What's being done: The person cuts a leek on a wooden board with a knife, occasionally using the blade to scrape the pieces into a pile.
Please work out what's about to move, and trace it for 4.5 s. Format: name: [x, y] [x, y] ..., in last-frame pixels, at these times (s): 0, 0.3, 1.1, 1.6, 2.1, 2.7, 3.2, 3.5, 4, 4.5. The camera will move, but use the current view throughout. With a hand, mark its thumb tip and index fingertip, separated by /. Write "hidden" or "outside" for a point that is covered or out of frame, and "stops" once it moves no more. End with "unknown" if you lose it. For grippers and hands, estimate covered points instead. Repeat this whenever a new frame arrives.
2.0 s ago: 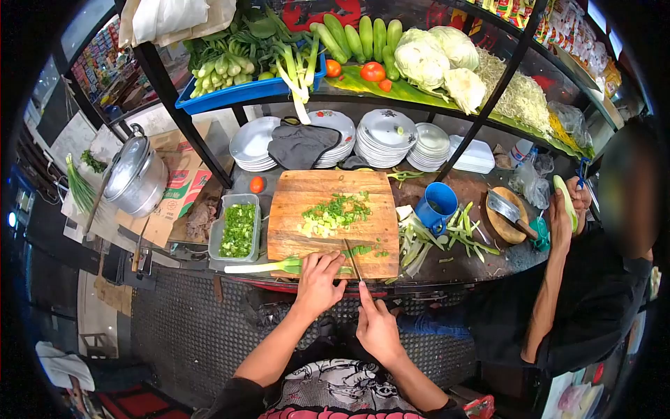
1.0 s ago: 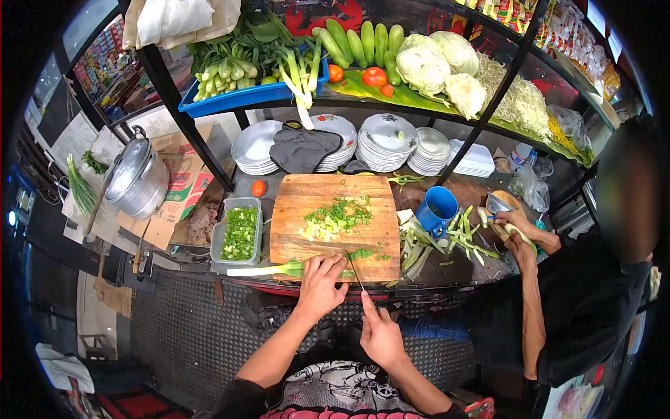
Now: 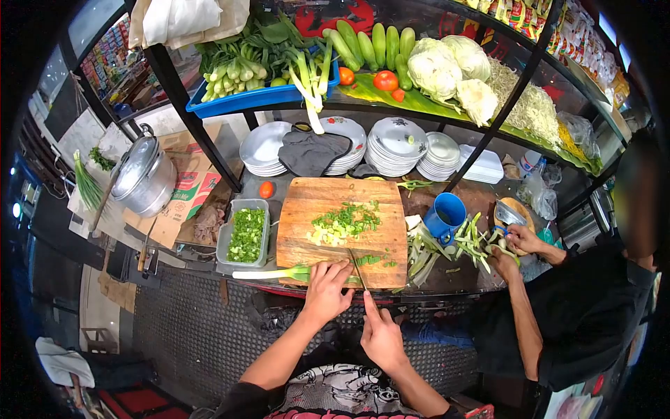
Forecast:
kitchen knife: [361, 279] [362, 277] [376, 292] [387, 294] [397, 291] [400, 271] [370, 225] [385, 242] [375, 230] [377, 244]
right hand: [367, 324]/[368, 292] [371, 322]/[369, 292] [381, 335]/[382, 306] [402, 331]/[399, 307] [415, 318]/[417, 296] [432, 274]/[423, 264] [398, 223]/[383, 215] [410, 235]/[396, 230] [403, 231]/[391, 224] [404, 238]/[393, 233]

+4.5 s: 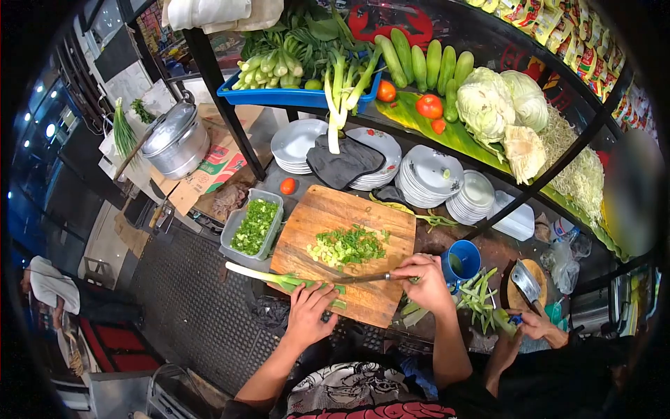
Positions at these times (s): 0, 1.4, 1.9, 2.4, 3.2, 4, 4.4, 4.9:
kitchen knife: [373, 278] [364, 331] [352, 322] [349, 318] [350, 310] [347, 306] [357, 338] [352, 319]
left hand: [334, 315]/[336, 292] [334, 300]/[335, 292] [336, 324]/[336, 290] [333, 321]/[339, 294] [333, 319]/[340, 295] [331, 320]/[339, 295] [332, 321]/[339, 294] [331, 311]/[337, 293]
right hand: [403, 280]/[393, 272] [351, 371]/[366, 348] [345, 364]/[355, 340] [346, 359]/[354, 331] [346, 353]/[353, 325] [343, 350]/[350, 321] [352, 380]/[359, 355] [346, 360]/[354, 335]

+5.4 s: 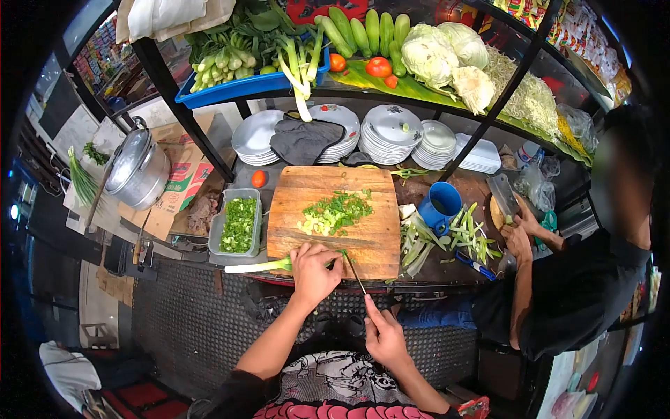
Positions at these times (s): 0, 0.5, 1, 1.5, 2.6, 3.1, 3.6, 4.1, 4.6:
kitchen knife: [359, 281] [358, 273] [370, 287] [352, 267] [357, 284] [353, 278] [353, 276] [350, 272] [346, 265]
left hand: [338, 260]/[338, 256] [338, 260]/[339, 256] [339, 259]/[338, 255] [338, 259]/[337, 255] [337, 256]/[335, 254] [337, 255]/[335, 253] [327, 269]/[335, 258] [330, 271]/[335, 257] [332, 275]/[336, 257]
right hand: [368, 322]/[369, 295] [366, 315]/[363, 285] [382, 332]/[379, 303] [363, 310]/[361, 280] [367, 326]/[365, 297] [360, 319]/[361, 290] [361, 319]/[360, 287] [359, 316]/[358, 284] [356, 309]/[353, 277]

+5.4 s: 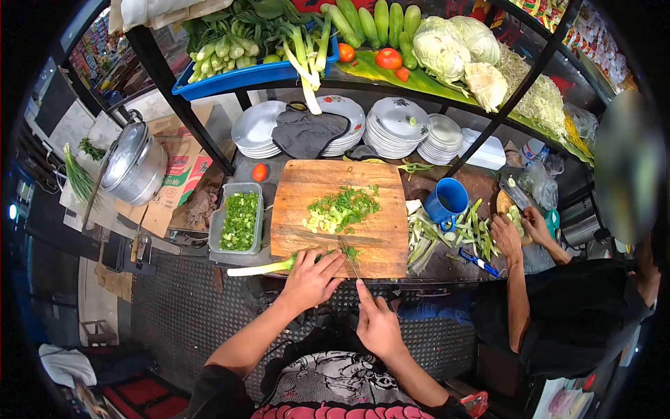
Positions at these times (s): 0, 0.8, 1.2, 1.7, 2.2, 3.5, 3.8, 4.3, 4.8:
kitchen knife: [353, 266] [360, 282] [372, 284] [389, 265] [385, 240] [359, 279] [358, 276] [353, 273] [350, 264]
left hand: [340, 280]/[342, 257] [340, 280]/[340, 262] [336, 282]/[339, 264] [333, 282]/[337, 262] [328, 284]/[331, 264] [339, 284]/[340, 258] stops
right hand: [364, 311]/[361, 282] [369, 323]/[367, 296] [388, 322]/[384, 300] [409, 296]/[407, 276] [415, 254]/[404, 242] [370, 320]/[370, 292] [366, 319]/[366, 291] [360, 319]/[361, 289] [355, 315]/[358, 279]

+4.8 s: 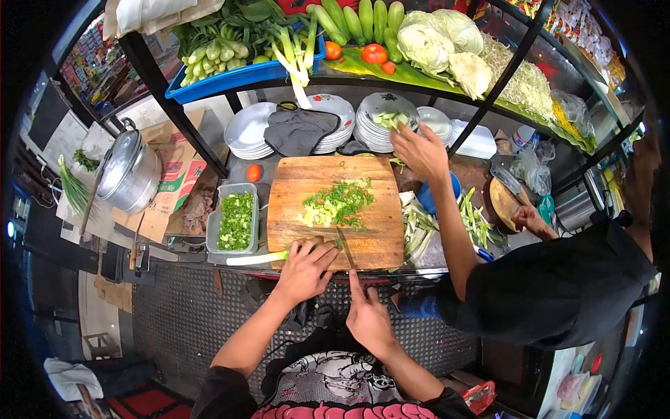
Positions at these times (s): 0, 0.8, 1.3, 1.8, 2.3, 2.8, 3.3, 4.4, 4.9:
kitchen knife: [348, 256] [348, 266] [360, 292] [349, 270] [352, 282] [353, 278] [350, 273] [346, 262] [356, 282]
left hand: [330, 274]/[338, 250] [329, 273]/[336, 250] [329, 274]/[337, 249] [329, 273]/[334, 252] [330, 273]/[335, 253] [333, 258]/[335, 250] [331, 251]/[332, 247] [329, 272]/[333, 249] [322, 271]/[332, 248]
right hand: [356, 307]/[356, 270] [355, 312]/[356, 279] [367, 339]/[367, 310] [354, 318]/[356, 283] [359, 330]/[360, 298] [362, 321]/[363, 294] [358, 319]/[358, 290] [351, 310]/[352, 276] [364, 328]/[364, 296]

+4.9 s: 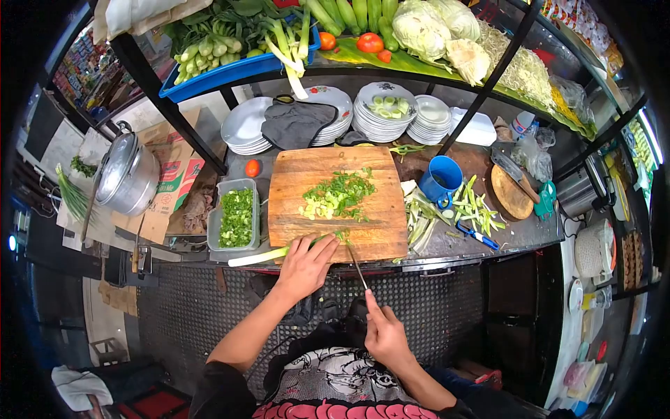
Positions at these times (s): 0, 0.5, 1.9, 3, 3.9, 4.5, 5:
kitchen knife: [360, 273] [347, 256] [344, 256] [348, 262] [344, 257] [351, 268] [347, 263]
right hand: [370, 320]/[370, 288] [355, 302]/[355, 267] [354, 302]/[353, 269] [356, 309]/[356, 278] [353, 304]/[352, 271] [357, 314]/[358, 284] [356, 308]/[355, 278]

